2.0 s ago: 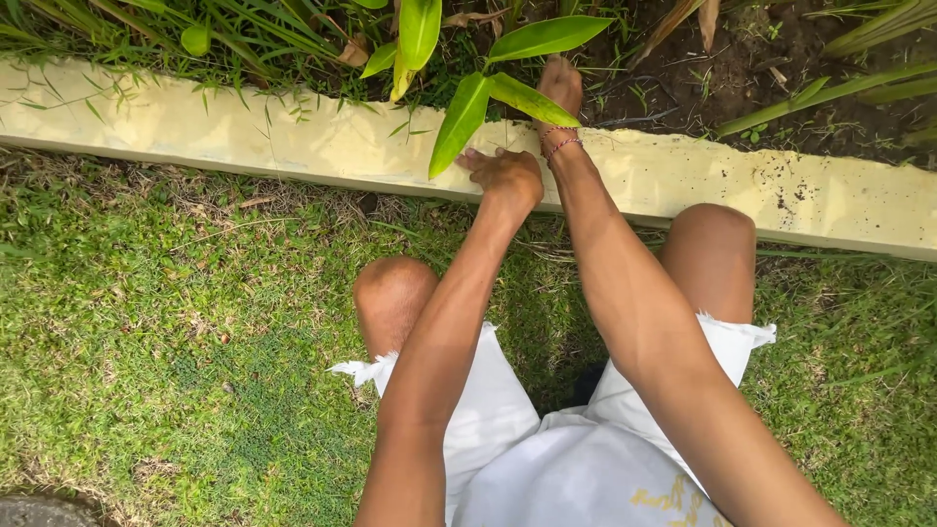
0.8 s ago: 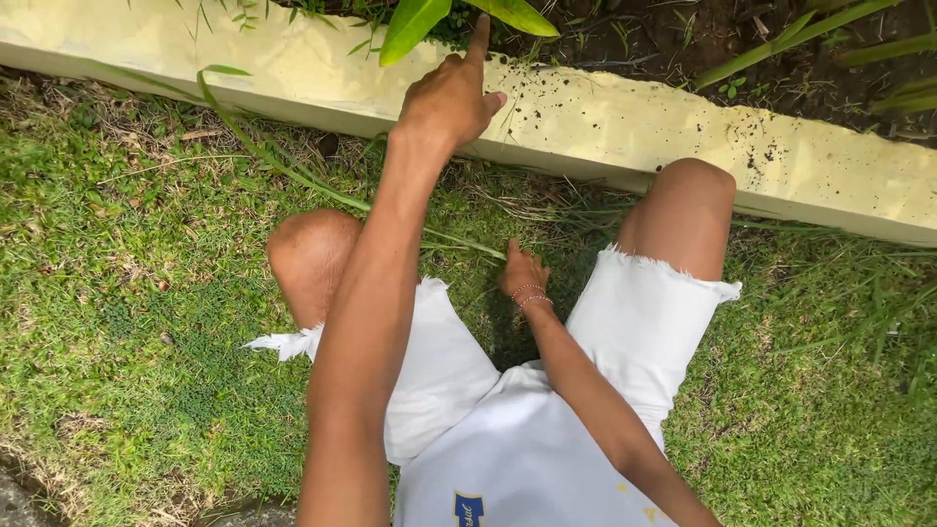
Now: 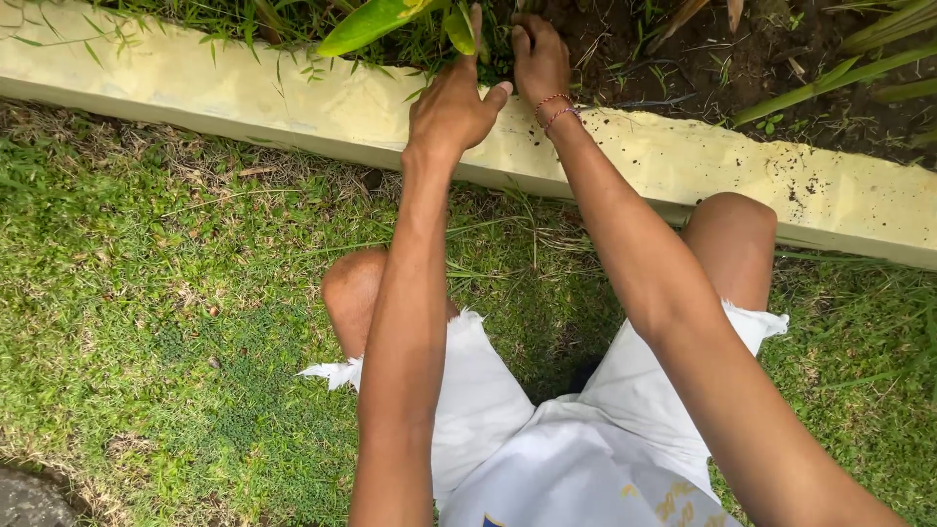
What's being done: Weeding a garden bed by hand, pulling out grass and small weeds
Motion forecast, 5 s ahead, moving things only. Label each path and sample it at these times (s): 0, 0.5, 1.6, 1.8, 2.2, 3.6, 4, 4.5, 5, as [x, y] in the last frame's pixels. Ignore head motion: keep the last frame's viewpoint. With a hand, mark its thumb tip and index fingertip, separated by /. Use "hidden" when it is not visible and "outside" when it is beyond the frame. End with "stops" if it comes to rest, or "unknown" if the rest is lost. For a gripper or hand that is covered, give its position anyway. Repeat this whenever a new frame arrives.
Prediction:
left hand: [501, 93]/[472, 6] [504, 91]/[477, 7] [504, 89]/[479, 19] [508, 87]/[482, 20] [503, 87]/[481, 13] [427, 131]/[419, 104] [428, 126]/[417, 92] [428, 121]/[408, 86] [437, 75]/[405, 76]
right hand: [520, 29]/[516, 19] [526, 51]/[524, 77] [559, 95]/[569, 75] [562, 84]/[565, 84] [582, 86]/[573, 91] [445, 56]/[487, 47] [465, 56]/[472, 55] [463, 94]/[469, 106] [497, 172]/[505, 165]

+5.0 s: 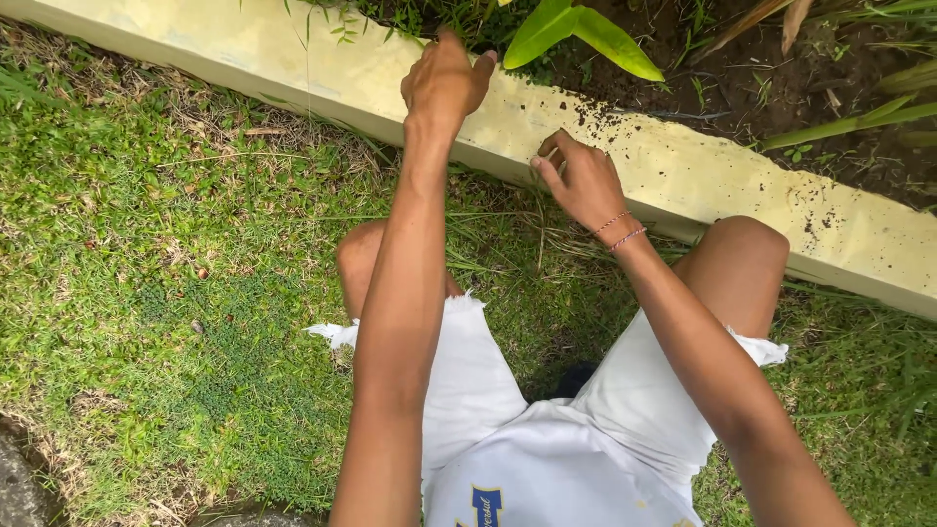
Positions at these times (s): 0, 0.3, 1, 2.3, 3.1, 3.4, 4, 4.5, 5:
curled dry brown leaf: hidden hidden hidden hidden [395, 8] [395, 8] [395, 8] [419, 7] [454, 3]
left hand: [490, 58]/[455, 54] [494, 43]/[450, 47] [483, 33]/[486, 65] [476, 233]/[454, 195] [416, 177]/[396, 137] [351, 136]/[311, 73] [351, 146]/[324, 101] [324, 142]/[309, 88] [322, 145]/[318, 94]
right hand: [538, 167]/[547, 160] [548, 171]/[558, 180] [507, 264]/[512, 255] [535, 222]/[533, 213] [467, 205]/[462, 201] [426, 177]/[444, 163] [414, 83]/[444, 60] [422, 37]/[440, 38] [432, 48]/[440, 51]

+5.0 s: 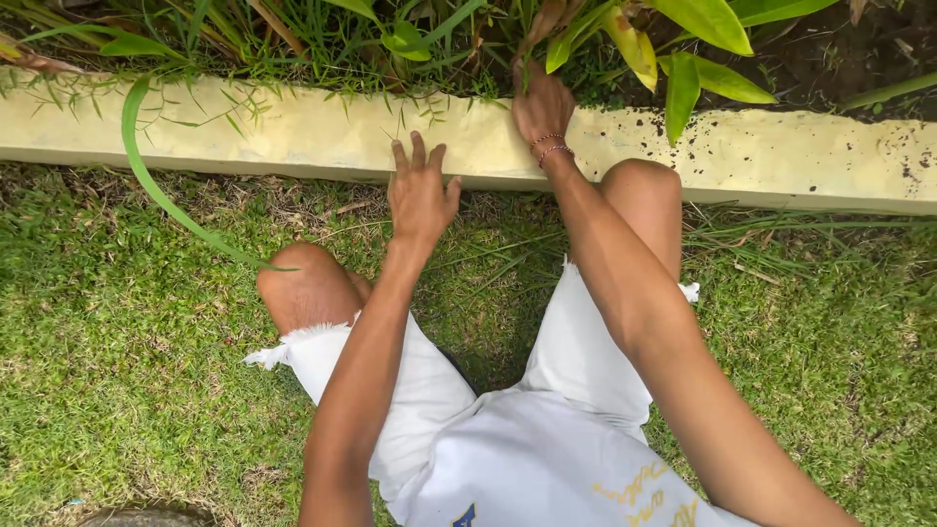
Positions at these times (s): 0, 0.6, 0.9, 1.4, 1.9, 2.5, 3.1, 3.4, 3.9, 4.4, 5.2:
long green grass blades: hidden [524, 18] [496, 24] [443, 101] [353, 195] [335, 241] stops
curled dry brown leaf: [546, 21] [536, 42] [485, 31] [424, 131] [443, 97] stops
left hand: [452, 179]/[440, 139] [524, 73]/[521, 56] [506, 74]/[526, 84] [430, 171]/[448, 197] [424, 220]/[412, 247] [442, 196]/[430, 188] [449, 189]/[439, 177] [430, 185]/[443, 169] [426, 211]/[409, 222] [429, 195]/[412, 174] [547, 66]/[544, 34]
right hand: [518, 68]/[523, 68] [521, 76]/[533, 102] [509, 92]/[520, 108] [441, 209]/[453, 230] [471, 260]/[479, 263] [535, 110]/[539, 120] [493, 126]/[506, 144] [443, 192]/[455, 204] [504, 109]/[524, 115] [535, 97]/[534, 76] [469, 198]/[456, 194]

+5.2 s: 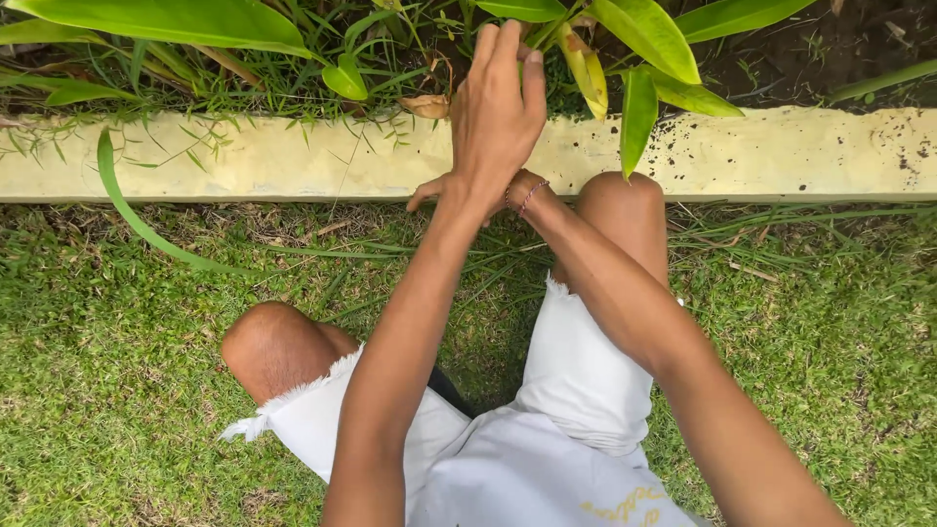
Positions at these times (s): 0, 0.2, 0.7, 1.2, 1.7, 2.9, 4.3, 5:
bunch of dry brown leaf stalks: hidden hidden [458, 141] [500, 95] [501, 193] [437, 217] [446, 131] [447, 129]
left hand: [531, 61]/[526, 28] [547, 1]/[543, 13] [444, 161]/[450, 177] [508, 198]/[497, 223] [413, 203]/[413, 195] [454, 61]/[461, 57] [444, 167]/[442, 166] [444, 151]/[451, 177]
right hand: [463, 201]/[449, 198] [469, 200]/[433, 185] [472, 133]/[453, 141] [515, 108]/[522, 131] [514, 113]/[498, 129] [438, 182]/[442, 208] [489, 85]/[484, 100] [502, 128]/[498, 148]

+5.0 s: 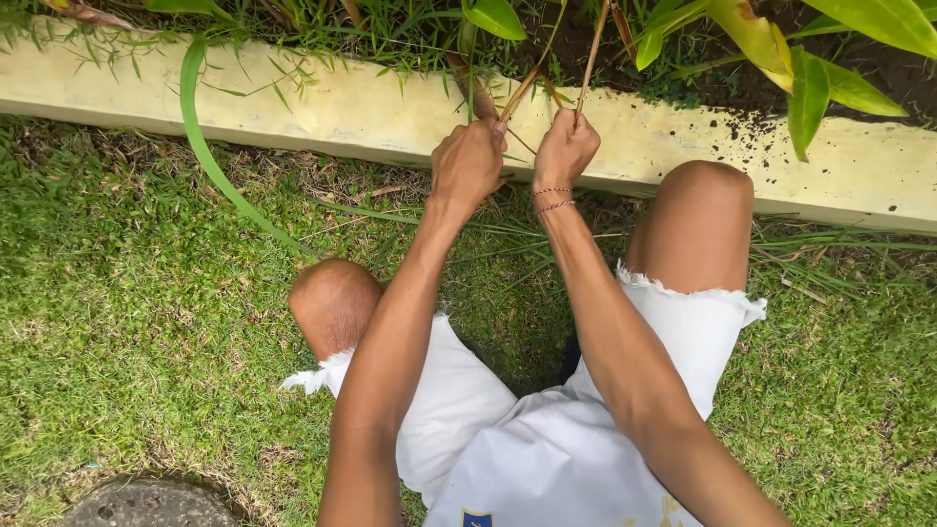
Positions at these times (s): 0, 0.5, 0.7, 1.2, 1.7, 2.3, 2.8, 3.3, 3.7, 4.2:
bunch of dry brown leaf stalks: [512, 105] [514, 106] [510, 100] [535, 138] [496, 226] [477, 265] stops
left hand: [501, 128]/[501, 157] [502, 129]/[502, 153] [505, 131]/[508, 148] [511, 193]/[514, 212] [489, 202]/[478, 194] [479, 154]/[467, 143] [491, 142]/[490, 132] [468, 132]/[464, 126] [425, 127]/[400, 113] [482, 172]/[482, 183]
right hand: [563, 115]/[555, 135] [536, 126]/[529, 145] [521, 85]/[506, 107] [545, 162]/[530, 175] [468, 247]/[472, 249] [539, 88]/[586, 93] [530, 96]/[546, 109] [502, 116]/[526, 132] [474, 144]/[479, 128] [449, 103]/[485, 104]

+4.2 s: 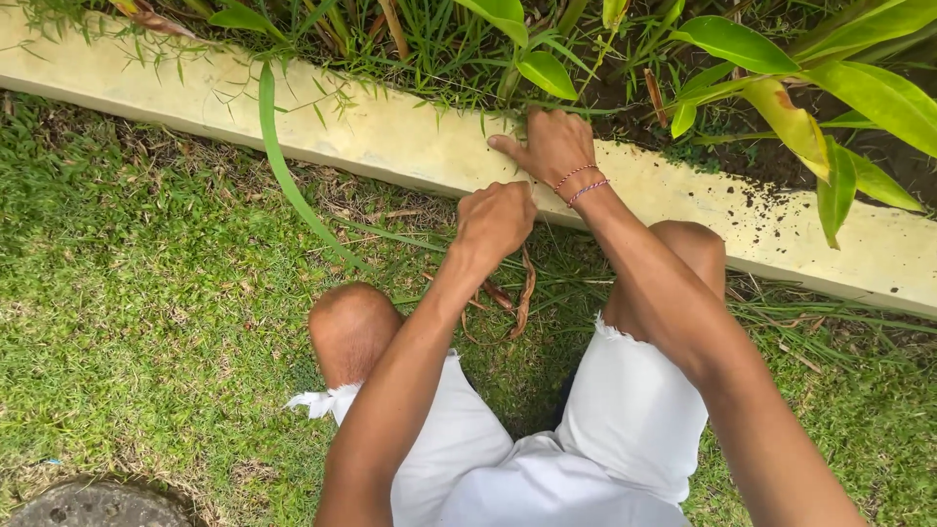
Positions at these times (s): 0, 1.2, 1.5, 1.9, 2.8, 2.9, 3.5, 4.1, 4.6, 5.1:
tuft of green grass: hidden hidden hidden hidden [472, 46] [466, 41] [448, 64] [467, 143] [466, 257] [466, 257]
left hand: [525, 200]/[522, 210] [487, 223]/[456, 238] [504, 184]/[484, 172] [480, 142]/[468, 143] [458, 59]/[471, 77] [462, 44]/[476, 68] [448, 82]/[476, 86] [433, 180]/[424, 194] [447, 177]/[428, 153] [445, 165]/[428, 142]
right hand: [501, 130]/[533, 136] [536, 109]/[569, 129] [543, 107]/[549, 127] [508, 208]/[519, 209] [520, 179]/[523, 176] [515, 199]/[516, 196] [496, 177]/[504, 180] [502, 125]/[500, 90] [455, 98]/[488, 93] [461, 120]/[483, 141]

